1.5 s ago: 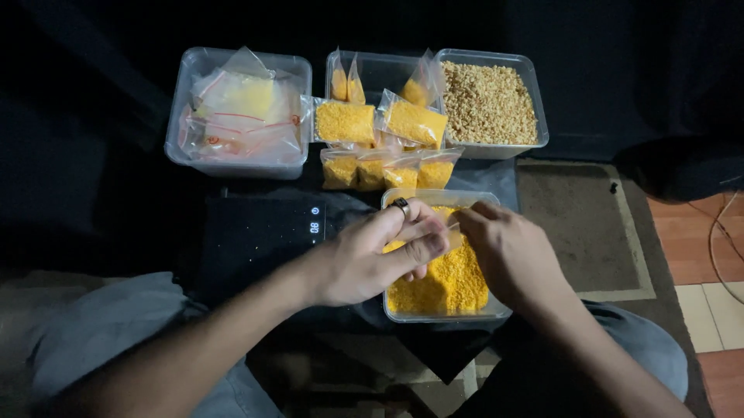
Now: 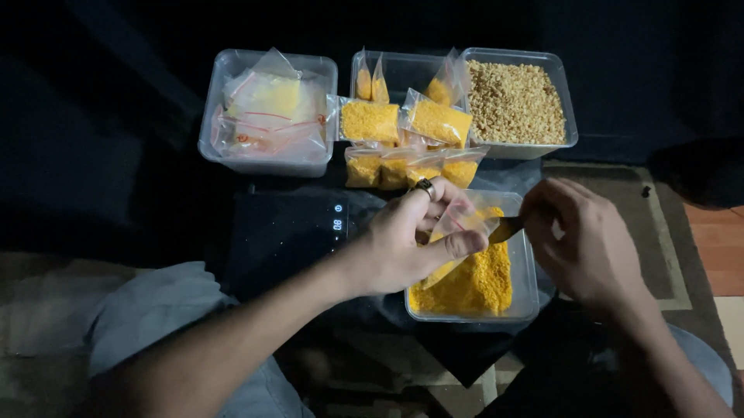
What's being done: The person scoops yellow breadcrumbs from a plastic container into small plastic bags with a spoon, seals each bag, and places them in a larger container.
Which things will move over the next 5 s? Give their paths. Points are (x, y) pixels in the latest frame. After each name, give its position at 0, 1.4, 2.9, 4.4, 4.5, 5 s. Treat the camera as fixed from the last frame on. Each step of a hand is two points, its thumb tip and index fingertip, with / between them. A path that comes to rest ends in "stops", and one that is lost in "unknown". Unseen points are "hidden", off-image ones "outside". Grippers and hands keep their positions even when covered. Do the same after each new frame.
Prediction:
small clear zip bag: (455, 239) (456, 246) (453, 238) (427, 227) (425, 225) (448, 233)
dark green plastic spoon: (516, 224) (502, 232) (540, 213) (474, 261) (486, 252) (536, 212)
left hand: (483, 247)/(472, 215) (488, 272)/(473, 224) (476, 258)/(461, 225) (453, 237)/(448, 195) (454, 241)/(448, 197) (471, 254)/(460, 217)
right hand: (534, 216)/(522, 218) (519, 233)/(511, 222) (559, 210)/(549, 211) (483, 253)/(479, 261) (498, 248)/(487, 243) (562, 205)/(542, 205)

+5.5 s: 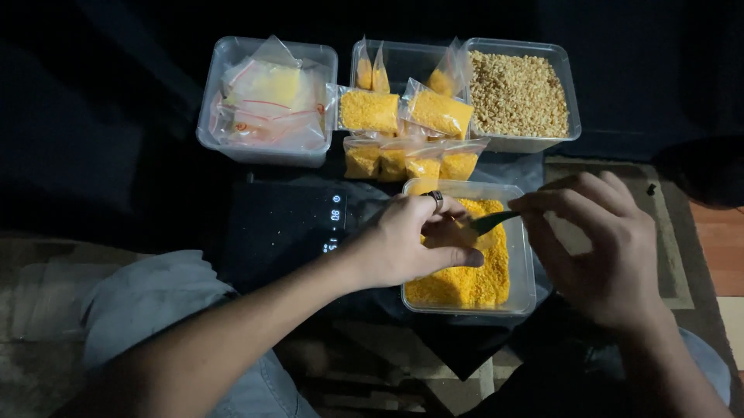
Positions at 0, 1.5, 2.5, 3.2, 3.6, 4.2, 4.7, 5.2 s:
dark green plastic spoon: (502, 217) (541, 213) (491, 254) (526, 211) (529, 212) (521, 209) (502, 242) (527, 211)
left hand: (478, 265)/(469, 221) (476, 260)/(466, 230) (468, 241)/(455, 213) (468, 260)/(456, 226) (478, 269)/(464, 229) (464, 247)/(453, 214) (464, 234)/(451, 198) (467, 251)/(448, 222)
right hand: (524, 214)/(517, 206) (562, 202)/(544, 204) (465, 259)/(468, 255) (545, 199)/(530, 203) (556, 201)/(534, 205) (550, 201)/(536, 198) (465, 237)/(462, 240) (555, 201)/(536, 196)

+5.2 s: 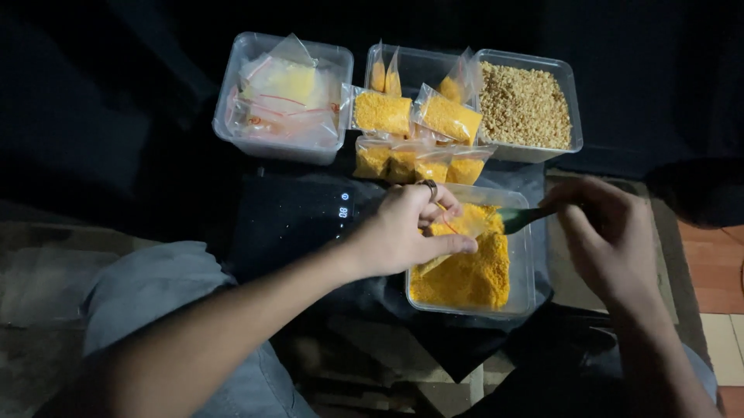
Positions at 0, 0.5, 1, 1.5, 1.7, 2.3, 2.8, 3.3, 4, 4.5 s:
small clear zip bag: (451, 232) (451, 230) (443, 218) (445, 226) (451, 236) (452, 233) (443, 217) (442, 224) (446, 237) (447, 229)
dark green plastic spoon: (532, 215) (549, 201) (454, 252) (514, 230) (534, 220) (537, 199) (474, 260) (520, 229) (496, 219) (468, 256)
left hand: (475, 249)/(456, 222) (471, 249)/(459, 217) (468, 229)/(456, 192) (469, 239)/(453, 211) (475, 254)/(457, 228) (476, 251)/(461, 224) (471, 227)/(457, 200) (468, 235)/(453, 210) (472, 260)/(456, 219) (473, 245)/(459, 216)
right hand: (560, 206)/(541, 200) (597, 203)/(576, 204) (466, 250)/(458, 251) (530, 217)/(515, 226) (564, 210)/(539, 208) (580, 197)/(556, 193) (486, 255)/(472, 254) (537, 213)/(524, 221) (528, 219)/(512, 219) (484, 248)/(474, 248)

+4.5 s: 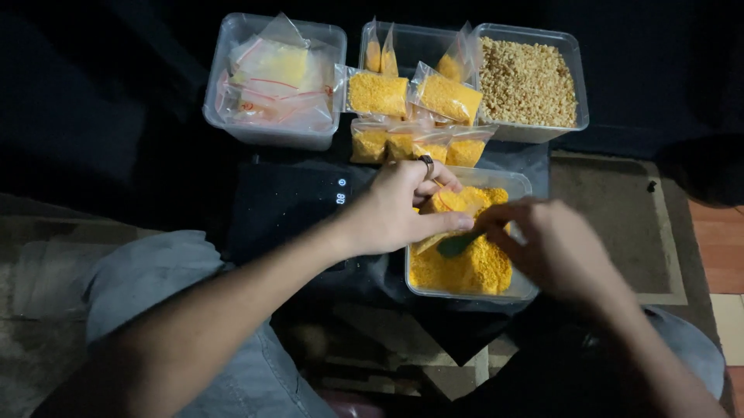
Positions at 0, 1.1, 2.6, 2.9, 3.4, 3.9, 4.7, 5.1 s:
small clear zip bag: (445, 210) (452, 218) (460, 216) (455, 219) (449, 217) (449, 217) (447, 224) (463, 229)
dark green plastic spoon: (468, 238) (513, 189) hidden hidden hidden hidden hidden hidden
left hand: (472, 226)/(458, 197) (473, 241)/(457, 189) (469, 254)/(461, 216) (449, 244)/(453, 209) (456, 232)/(457, 207) (461, 224)/(450, 207) (458, 249)/(449, 220) (474, 277)/(456, 223)
right hand: (485, 230)/(475, 230) (548, 186)/(529, 183) (501, 222)/(499, 200) (477, 243)/(466, 212) (470, 244)/(467, 229) (456, 253)/(464, 233) (463, 260)/(463, 231) (479, 254)/(482, 226)

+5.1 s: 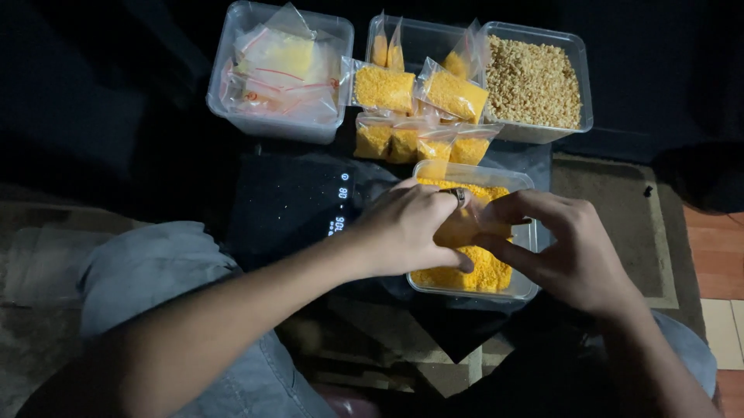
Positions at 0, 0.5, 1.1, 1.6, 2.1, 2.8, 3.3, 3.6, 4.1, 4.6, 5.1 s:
small clear zip bag: (464, 225) (469, 226) (460, 193) (457, 204) (440, 182) (434, 174) (472, 203) (470, 208) (450, 183) (467, 214) (456, 219)
dark green plastic spoon: hidden hidden hidden hidden hidden (504, 197) (557, 179) (560, 182) (491, 229) (534, 194) (514, 217)
left hand: (473, 273)/(457, 220) (489, 265)/(472, 232) (492, 216)/(464, 155) (489, 224)/(480, 213) (476, 195)/(476, 191) (463, 188)/(461, 171) (495, 223)/(496, 182) (491, 232)/(466, 221) (478, 199)/(469, 179) (494, 238)/(473, 226) (483, 237)/(467, 216)
right hand: (480, 250)/(484, 222) (483, 257)/(490, 197) (507, 223)/(507, 219) (505, 217)/(507, 215) (466, 220)/(467, 222) (524, 199)/(516, 194) (582, 186)/(571, 183) (597, 188)/(602, 195) (503, 221)/(496, 225) (560, 193)/(549, 187) (528, 209)/(520, 203)

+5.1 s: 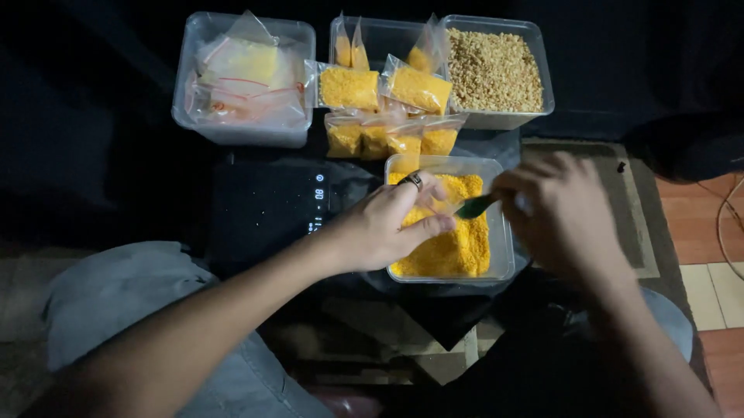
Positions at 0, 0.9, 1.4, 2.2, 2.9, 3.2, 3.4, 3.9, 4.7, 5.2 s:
small clear zip bag: (429, 208) (438, 201) (439, 205) (437, 200) (407, 175) (430, 198) (434, 199) (430, 194) (420, 188) (421, 186)
dark green plastic spoon: (486, 202) (492, 199) (511, 180) (508, 175) (471, 217) (502, 182) (501, 173) (503, 174) (457, 227) (448, 195)
left hand: (454, 222)/(440, 204) (456, 217)/(445, 197) (459, 224)/(448, 194) (459, 228)/(445, 183) (432, 180)/(426, 151) (448, 218)/(442, 182) (453, 224)/(443, 183) (454, 217)/(449, 182) (445, 186)/(439, 161) (444, 184)/(436, 156)
right hand: (499, 193)/(491, 188) (503, 195)/(497, 195) (529, 175)/(514, 168) (537, 170)/(526, 171) (480, 208)/(475, 212) (520, 176)/(506, 181) (523, 166)/(513, 170) (529, 167)/(519, 161) (479, 215)/(481, 208) (451, 199)/(450, 192)

